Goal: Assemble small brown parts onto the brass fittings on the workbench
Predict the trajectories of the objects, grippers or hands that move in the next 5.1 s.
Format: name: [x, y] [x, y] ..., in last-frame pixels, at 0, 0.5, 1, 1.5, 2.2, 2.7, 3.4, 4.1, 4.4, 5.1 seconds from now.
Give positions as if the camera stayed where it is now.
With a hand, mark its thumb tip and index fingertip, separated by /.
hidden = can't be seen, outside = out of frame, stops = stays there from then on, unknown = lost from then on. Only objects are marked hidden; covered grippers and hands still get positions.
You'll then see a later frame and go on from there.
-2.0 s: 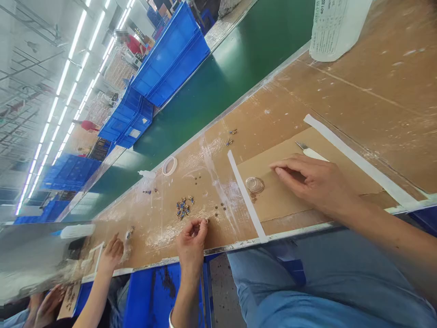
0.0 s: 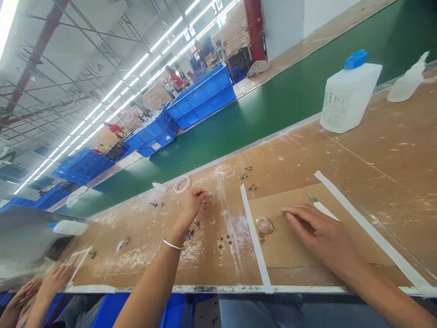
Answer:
small brass fitting: hidden hidden hidden hidden hidden [183, 231] [175, 222] [229, 226] [246, 220] [264, 218]
small brown disc: hidden [208, 202] [216, 246] [215, 242] [212, 247] [212, 248] [212, 248] hidden hidden hidden
left hand: [209, 192]/[210, 195] [207, 203]/[208, 207] [213, 246]/[218, 252] [211, 243]/[217, 245] [204, 253]/[211, 248] [182, 236]/[186, 231] [182, 227]/[182, 223] [228, 227]/[226, 225] [246, 224]/[245, 225] [262, 219]/[265, 222]

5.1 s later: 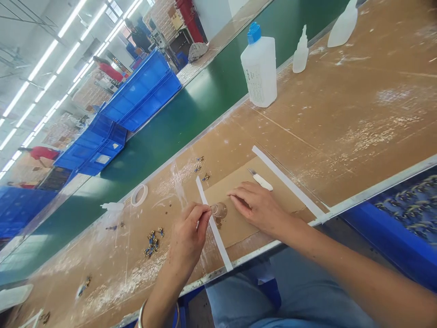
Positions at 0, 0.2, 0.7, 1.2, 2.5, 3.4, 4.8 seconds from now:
small brass fitting: [212, 210] [213, 210] [173, 252] [176, 252] [175, 251] [182, 212] [194, 176]
left hand: [209, 211]/[214, 213] [208, 212]/[214, 213] [170, 254]/[170, 254] [173, 255]/[176, 256] [172, 253]/[175, 254] [179, 217]/[180, 217] [157, 235]/[158, 233]

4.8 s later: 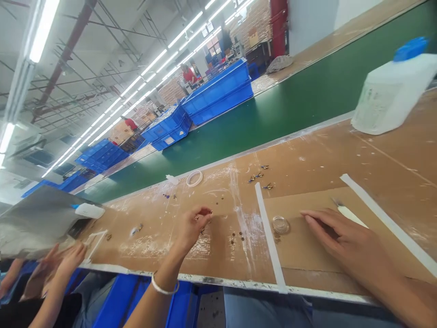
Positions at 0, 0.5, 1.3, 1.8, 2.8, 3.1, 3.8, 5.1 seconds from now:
small brass fitting: [211, 213] [255, 211] [269, 214] [224, 234] [226, 237] [227, 236] [228, 232] [282, 223]
left hand: [210, 214]/[210, 213] [264, 216]/[263, 212] [278, 215]/[281, 218] [231, 233]/[225, 233] [232, 237]/[228, 240] [234, 237]/[231, 240] [235, 236]/[233, 240] [280, 224]/[290, 228]
right hand: [308, 219]/[301, 214] [313, 213]/[301, 211] [313, 212]/[301, 212] [315, 216]/[303, 215] [316, 215]/[302, 212] [317, 216]/[301, 212] [318, 216]/[303, 212] [307, 230]/[292, 223]

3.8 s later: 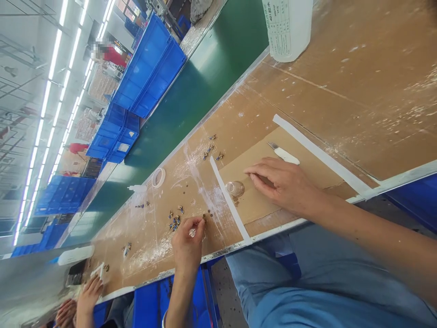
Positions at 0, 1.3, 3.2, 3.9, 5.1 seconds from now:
small brass fitting: [204, 217] [224, 197] [206, 163] stops
small brass fitting: hidden hidden [185, 211] [198, 202] [229, 186]
left hand: [203, 221]/[204, 224] [202, 209]/[205, 211] [182, 214]/[184, 213] [198, 205]/[198, 202] [225, 189]/[229, 192]
right hand: [255, 174]/[245, 175] [225, 203]/[206, 206] [258, 172]/[259, 164] [260, 167]/[252, 164] [262, 161]/[254, 165]

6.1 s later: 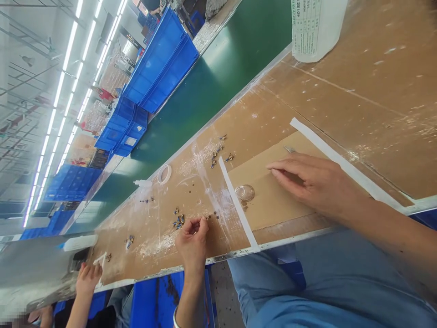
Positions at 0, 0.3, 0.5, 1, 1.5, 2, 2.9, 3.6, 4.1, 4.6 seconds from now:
small brass fitting: [208, 218] [209, 216] [210, 216] [212, 214] [209, 219] [227, 258] [240, 285] [206, 224] [201, 172] [201, 172]
left hand: [206, 216]/[206, 220] [208, 216]/[207, 221] [208, 215]/[207, 221] [208, 216]/[209, 221] [208, 221]/[208, 223] [226, 265]/[223, 260] [232, 291]/[239, 302] [202, 229]/[206, 223] [186, 183]/[191, 183] [189, 196]/[195, 197]
right hand: [277, 171]/[267, 170] [277, 171]/[267, 171] [278, 171]/[268, 171] [277, 172]/[267, 172] [280, 169]/[268, 168] [259, 255]/[242, 258] [254, 286]/[242, 285] [283, 196]/[275, 189] [284, 199]/[279, 189] [283, 200]/[279, 189]

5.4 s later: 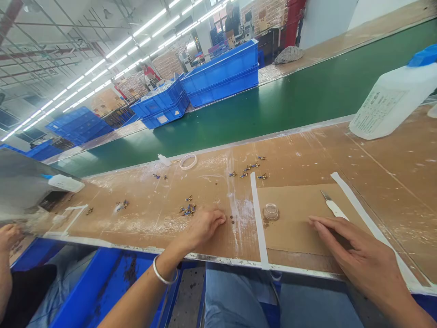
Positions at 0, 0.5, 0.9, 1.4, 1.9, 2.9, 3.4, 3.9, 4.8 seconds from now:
small brown disc: [216, 183] [216, 183] [216, 183] [216, 183] [219, 222] [216, 222] hidden hidden [217, 222]
left hand: [222, 217]/[223, 226] [216, 218]/[221, 222] [213, 212]/[218, 213] [215, 183]/[216, 188] [215, 222]/[216, 228] [211, 225]/[217, 224] [225, 226]/[230, 226] [230, 225]/[235, 227] [201, 210]/[206, 210]

